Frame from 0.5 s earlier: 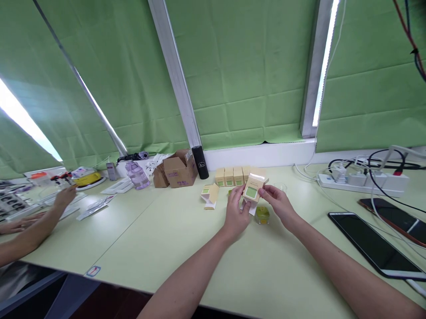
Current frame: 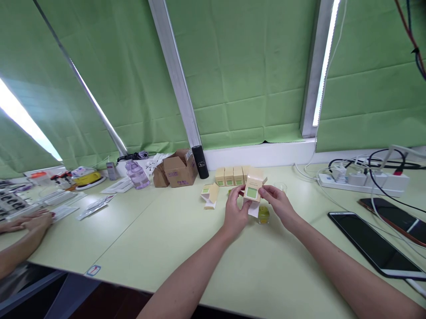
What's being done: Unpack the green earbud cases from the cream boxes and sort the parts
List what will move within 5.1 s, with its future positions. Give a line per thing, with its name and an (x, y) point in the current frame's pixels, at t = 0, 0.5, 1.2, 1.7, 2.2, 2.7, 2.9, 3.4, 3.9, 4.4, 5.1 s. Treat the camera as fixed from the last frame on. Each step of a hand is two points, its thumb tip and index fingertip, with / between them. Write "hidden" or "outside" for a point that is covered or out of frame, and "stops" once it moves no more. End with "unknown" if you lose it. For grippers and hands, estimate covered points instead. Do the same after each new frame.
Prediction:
cream cardboard box: (253, 190) (252, 191) (255, 194) (258, 187) (264, 197) (234, 181) (219, 184) (217, 192) stops
left hand: (253, 201)/(247, 186) (251, 196)/(245, 187) (247, 193)/(240, 188) (250, 198)/(249, 197) (249, 206)/(260, 206) (227, 184)/(225, 185) (213, 183)/(211, 184) (212, 189)/(211, 190) (221, 192)/(216, 185) (221, 197)/(218, 190) (236, 199)/(234, 187)
right hand: (259, 188)/(257, 190) (258, 189)/(257, 189) (256, 193)/(254, 191) (257, 192)/(257, 188) (266, 191)/(264, 187) (261, 190)/(262, 190) (262, 189)/(263, 191) (262, 190)/(262, 192) (262, 191)/(262, 193) (262, 192)/(262, 193) (264, 201)/(264, 202)

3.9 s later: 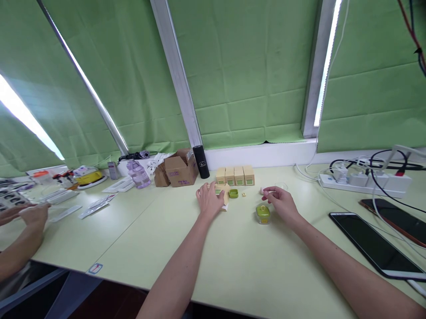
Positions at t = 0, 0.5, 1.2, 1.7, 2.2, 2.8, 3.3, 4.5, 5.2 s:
green case lid: (263, 211) (263, 211) (263, 211) (263, 210) (252, 195) (256, 194) (253, 196) (253, 200) (241, 191)
clear case shell: (264, 220) (264, 220) (264, 220) (265, 219) (258, 197) (261, 198) (258, 201) (258, 202) (265, 187)
left hand: (221, 191)/(216, 185) (222, 197)/(218, 189) (237, 198)/(235, 187) (264, 223)/(263, 207) (254, 201)/(248, 191) (247, 196)/(250, 193) (246, 194)/(249, 193) (246, 198)/(246, 199) (237, 188)/(234, 192)
right hand: (263, 191)/(263, 193) (263, 192)/(263, 193) (265, 201)/(264, 202) (266, 201)/(264, 203) (261, 193)/(259, 195) (263, 193)/(256, 198) (259, 195)/(258, 193) (252, 208)/(252, 194) (266, 191)/(266, 180)

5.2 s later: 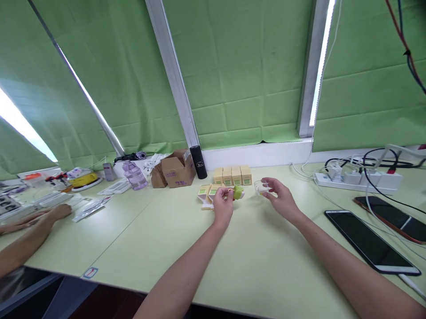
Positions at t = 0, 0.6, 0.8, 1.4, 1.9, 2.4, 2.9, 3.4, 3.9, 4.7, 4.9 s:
green case lid: (238, 191) (239, 193) (240, 194) (239, 194) (239, 194) (240, 197) (243, 199) (250, 193) (257, 191) (251, 196) (249, 197)
clear case shell: (262, 187) (291, 185) (289, 187) (283, 188) (283, 187) (287, 189) stops
white earbud case: hidden hidden hidden hidden hidden (244, 198) (247, 199) (256, 193) (256, 194) (256, 196) (254, 198)
left hand: (234, 188)/(231, 193) (236, 189)/(233, 194) (237, 189)/(233, 194) (236, 189)/(233, 194) (237, 189)/(232, 195) (238, 195)/(236, 198) (243, 198)/(239, 198) (240, 193)/(237, 196) (239, 193)/(237, 196) (245, 195)/(241, 195) (249, 198)/(245, 193)
right hand: (263, 191)/(263, 180) (293, 189)/(293, 177) (292, 193)/(289, 180) (283, 190)/(283, 180) (284, 188)/(282, 177) (259, 200)/(249, 192) (255, 202)/(246, 195) (255, 193)/(254, 192) (261, 188)/(258, 192) (253, 202)/(256, 192) (252, 205)/(254, 194)

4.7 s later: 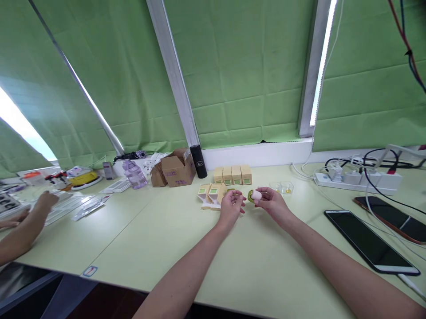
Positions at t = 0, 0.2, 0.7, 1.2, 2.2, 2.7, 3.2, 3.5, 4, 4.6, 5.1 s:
green case lid: (251, 196) (249, 197) (247, 199) (246, 200) (249, 200) (243, 194) stops
white earbud case: (256, 196) (254, 197) (251, 199) (251, 200) (260, 189) (265, 185) (267, 182) (253, 185) (251, 189) stops
left hand: (245, 195)/(241, 195) (249, 197)/(245, 193) (247, 197)/(248, 193) (248, 198)/(249, 195) (252, 204)/(247, 194) (245, 198)/(241, 190) stops
right hand: (253, 201)/(256, 192) (252, 204)/(254, 194) (253, 204)/(248, 195) (254, 202)/(248, 198) (264, 184)/(259, 189) (269, 182)/(263, 186) (263, 185)/(265, 175) (257, 188)/(252, 182) (257, 190)/(250, 183) (257, 192)/(252, 183) (270, 192)/(265, 180)

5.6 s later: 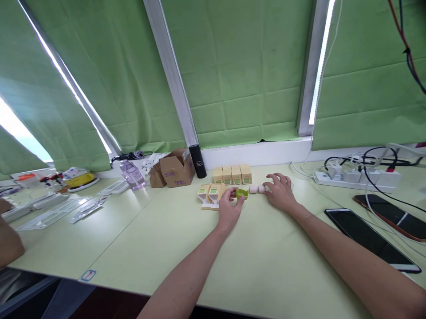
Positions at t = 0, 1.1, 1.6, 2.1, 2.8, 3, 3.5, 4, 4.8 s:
green case lid: (242, 193) (242, 192) (242, 192) (243, 194) (250, 193) (253, 194) (255, 196) (257, 198) (257, 200)
left hand: (243, 196)/(239, 189) (243, 196)/(239, 189) (243, 197)/(239, 189) (245, 200)/(240, 190) (253, 200)/(245, 191) (254, 198)/(249, 195) (253, 198)/(248, 194) (250, 199)/(247, 193) (250, 202)/(253, 197)
right hand: (268, 190)/(264, 187) (257, 190)/(255, 187) (258, 191)/(255, 188) (259, 189)/(255, 185) (253, 204)/(255, 189) (255, 203)/(257, 190) (257, 204)/(258, 192) stops

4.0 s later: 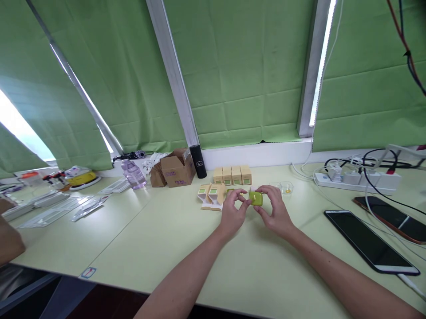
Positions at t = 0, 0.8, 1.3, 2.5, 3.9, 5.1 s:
left hand: (249, 199)/(246, 193) (249, 202)/(252, 197) (248, 202)/(250, 200) (248, 203)/(249, 201) (253, 207)/(252, 195) (254, 209)/(256, 196)
right hand: (256, 206)/(256, 193) (256, 206)/(254, 193) (255, 207)/(252, 194) (253, 208)/(251, 195) (259, 204)/(252, 197) (262, 203)/(255, 206)

